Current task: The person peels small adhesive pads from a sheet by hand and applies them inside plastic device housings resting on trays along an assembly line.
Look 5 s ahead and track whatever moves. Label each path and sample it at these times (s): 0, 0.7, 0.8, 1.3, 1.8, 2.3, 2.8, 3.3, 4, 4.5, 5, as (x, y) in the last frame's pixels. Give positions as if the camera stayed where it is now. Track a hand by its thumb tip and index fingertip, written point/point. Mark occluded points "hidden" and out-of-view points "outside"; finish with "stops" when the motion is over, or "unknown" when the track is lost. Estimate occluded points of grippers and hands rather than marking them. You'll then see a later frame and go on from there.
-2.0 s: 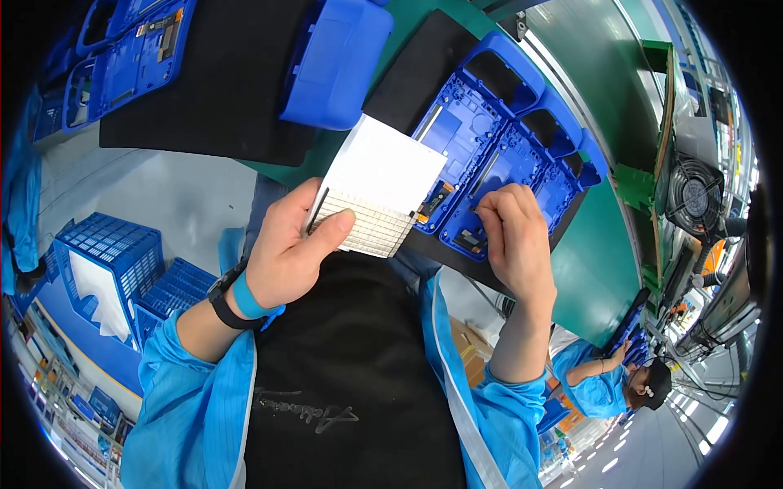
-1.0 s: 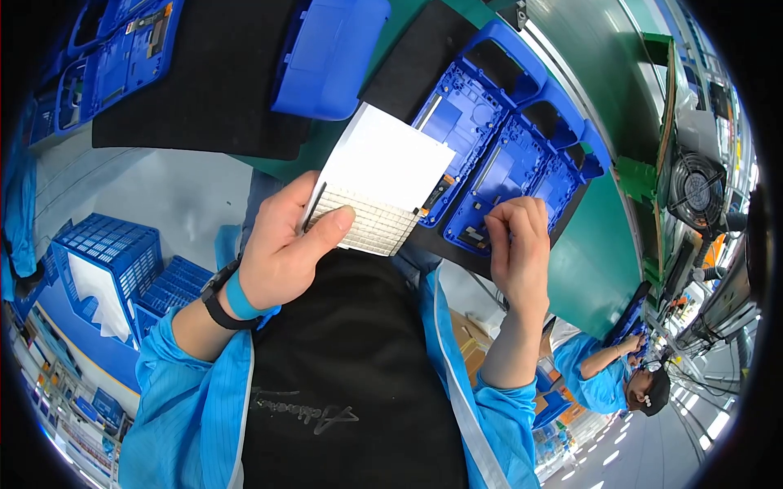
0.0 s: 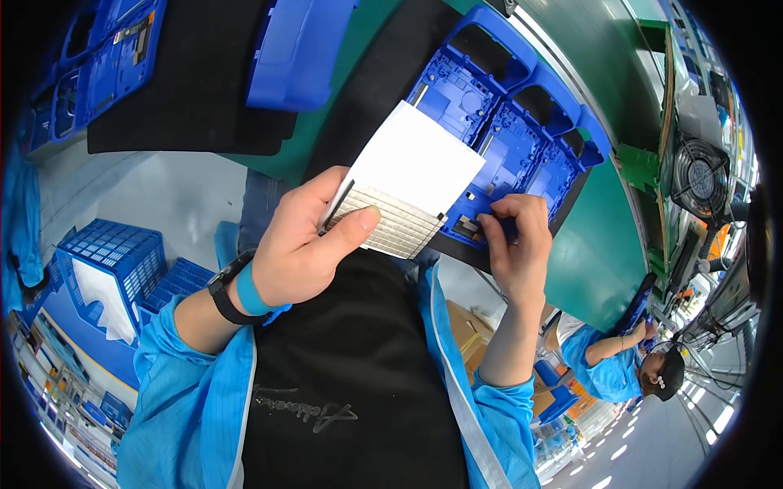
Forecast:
white sheet of adhesive pads: (403, 181) (431, 183) (427, 182) (438, 193) (472, 217) (479, 218) (365, 129) (371, 128) (393, 115) (505, 306) (503, 303)
black tray with three blue housings: (482, 142) (482, 142) (482, 142) (482, 142) (482, 142) (482, 142) (482, 142) (482, 142) (482, 163) (526, 240) (573, 262)
left hand: (376, 212)/(386, 187) (409, 206)/(413, 190) (404, 205)/(407, 188) (416, 219)/(420, 199) (447, 248)/(455, 216) (453, 249)/(461, 217) (331, 171)/(328, 117) (338, 168)/(335, 115) (363, 138)/(370, 103) (488, 304)/(497, 291) (466, 316)/(492, 277)
right hand: (487, 217)/(499, 210) (502, 233)/(505, 239) (530, 225)/(530, 229) (522, 213)/(524, 215) (515, 231)/(525, 228) (486, 248)/(494, 252) (523, 232)/(526, 230) (522, 237)/(524, 233) (539, 243)/(549, 233) (481, 311)/(489, 305) (528, 319)/(524, 299)

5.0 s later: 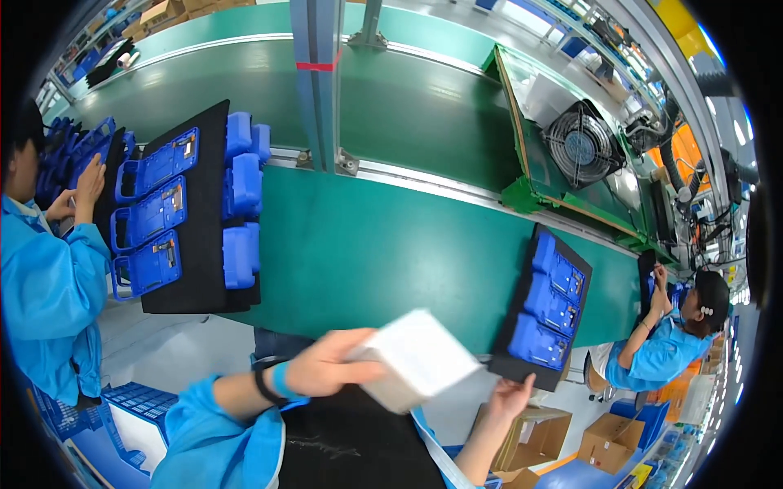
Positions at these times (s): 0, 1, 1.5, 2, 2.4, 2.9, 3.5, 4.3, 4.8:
white sheet of adhesive pads: (411, 361) (184, 308) (198, 332) (203, 355) (194, 363) (199, 342) (331, 260) (344, 264) (211, 252)
black tray with three blue housings: (544, 306) (563, 328) stops
black tray with three blue housings: hidden (68, 185) (68, 185) (216, 198) (285, 245) (365, 236) (384, 234) stops
stack of black trays with blue housings: (190, 214) (193, 215) (214, 235) (209, 246) (283, 282) (366, 300) (377, 318) stops
left hand: (377, 375)/(399, 347) (172, 330)/(179, 308) (186, 344)/(194, 310) (194, 365)/(204, 337) (186, 368)/(193, 348) (187, 355)/(194, 313) (308, 286)/(315, 262) (340, 310)/(332, 273) (210, 278)/(210, 257)
right hand: (534, 376)/(524, 362) (283, 281)/(276, 266) (277, 267)/(272, 258) (279, 276)/(272, 268) (403, 299)/(389, 271) (471, 234)/(467, 212) (519, 213)/(523, 211) (338, 285)/(330, 283) (328, 251)/(328, 250)

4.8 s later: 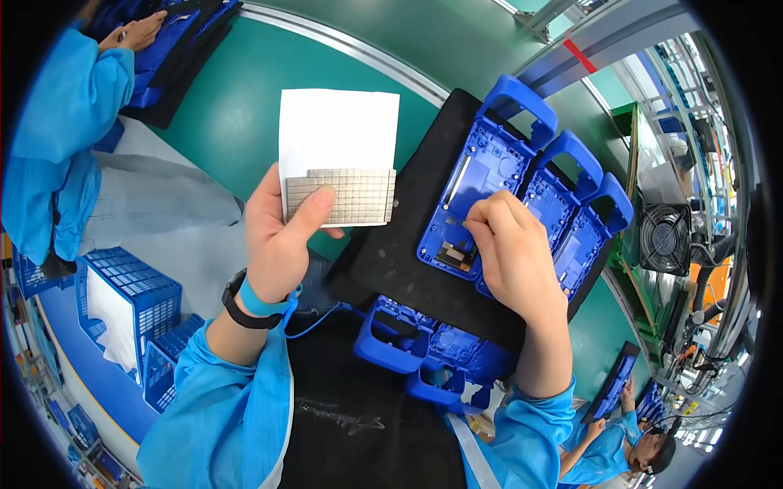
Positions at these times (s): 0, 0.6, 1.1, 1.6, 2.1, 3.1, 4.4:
white sheet of adhesive pads: (339, 159) (358, 168) (373, 172) (394, 179) (460, 221) (437, 189) (461, 211)
left hand: (328, 192)/(330, 164) (344, 208)/(344, 172) (356, 215)/(356, 176) (381, 224)/(380, 186) (433, 261)/(440, 217) (417, 234)/(423, 192) (435, 257)/(443, 214)
right hand: (477, 224)/(479, 223) (467, 219)/(470, 216) (473, 232)/(479, 228) (476, 242)/(477, 238) (493, 251)/(500, 246) (522, 255)/(523, 254) (519, 275)/(521, 274)

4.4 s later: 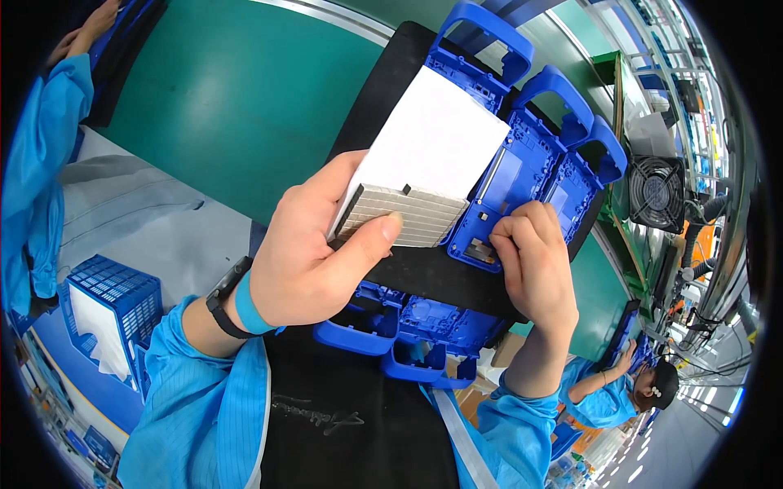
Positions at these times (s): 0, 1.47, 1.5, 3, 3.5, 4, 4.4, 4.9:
white sheet of adhesive pads: (420, 161) (399, 149) (394, 150) (323, 103) (355, 114) (379, 115) (511, 193) (605, 293)
black tray with three blue housings: (480, 171) (480, 171) (480, 171) (480, 171) (480, 171) (480, 171) (525, 234) (571, 289)
left hand: (391, 221)/(398, 167) (364, 204)/(371, 154) (360, 205)/(368, 155) (298, 176)/(297, 120) (311, 177)/(316, 112) (333, 164)/(346, 104) (462, 257)/(482, 146) (594, 298)/(599, 290)
right hand: (499, 234)/(502, 232) (546, 249)/(547, 249) (545, 250)/(547, 250) (541, 255)/(545, 254) (538, 255)/(543, 256) (572, 248)/(575, 245) (589, 292)/(593, 277) (593, 322)/(599, 317)

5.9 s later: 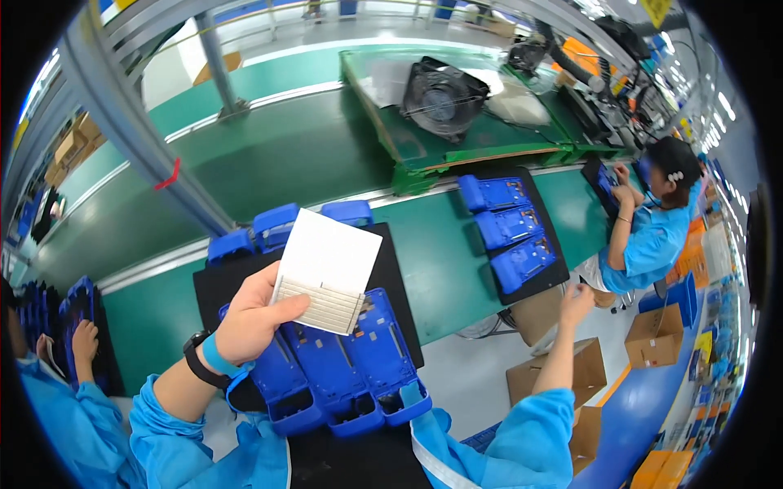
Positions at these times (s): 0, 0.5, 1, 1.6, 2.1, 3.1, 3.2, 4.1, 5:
white sheet of adhesive pads: (325, 271) (310, 302) (275, 307) (194, 346) (197, 351) (203, 341) (203, 341) (246, 329) (228, 329)
left hand: (310, 301)/(323, 261) (305, 343)/(302, 310) (273, 340)/(271, 315) (203, 371)/(195, 350) (207, 377)/(200, 357) (213, 373)/(203, 350) (215, 374)/(205, 350) (254, 362)/(245, 336) (233, 358)/(231, 339)
right hand: (567, 281)/(578, 283) (341, 310)/(335, 307) (298, 319)/(290, 321) (271, 311)/(269, 309) (264, 302)/(265, 299) (283, 305)/(280, 302) (282, 306)/(280, 303) (280, 327)/(268, 325) (334, 302)/(330, 302)

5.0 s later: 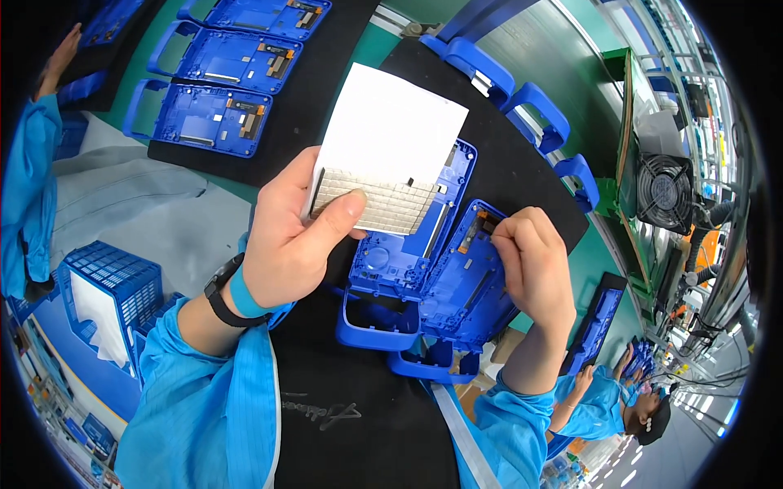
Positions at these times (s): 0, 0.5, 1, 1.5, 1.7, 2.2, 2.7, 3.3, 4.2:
white sheet of adhesive pads: (384, 150) (387, 150) (387, 151) (404, 158) (415, 162) (429, 169) (453, 194) (472, 221) (397, 170)
left hand: (358, 196)/(367, 162) (361, 197)/(370, 162) (360, 199)/(370, 162) (373, 209)/(383, 167) (382, 216)/(391, 173) (396, 225)/(406, 178) (417, 243)/(430, 203) (440, 257)/(451, 217) (360, 210)/(372, 171)
right hand: (502, 235)/(503, 234) (491, 234)/(496, 233) (494, 237)/(500, 239) (498, 252)/(503, 254) (496, 252)/(502, 253) (497, 253)/(509, 252) (503, 257)/(516, 255) (481, 259)/(491, 261) (520, 275)/(523, 271)

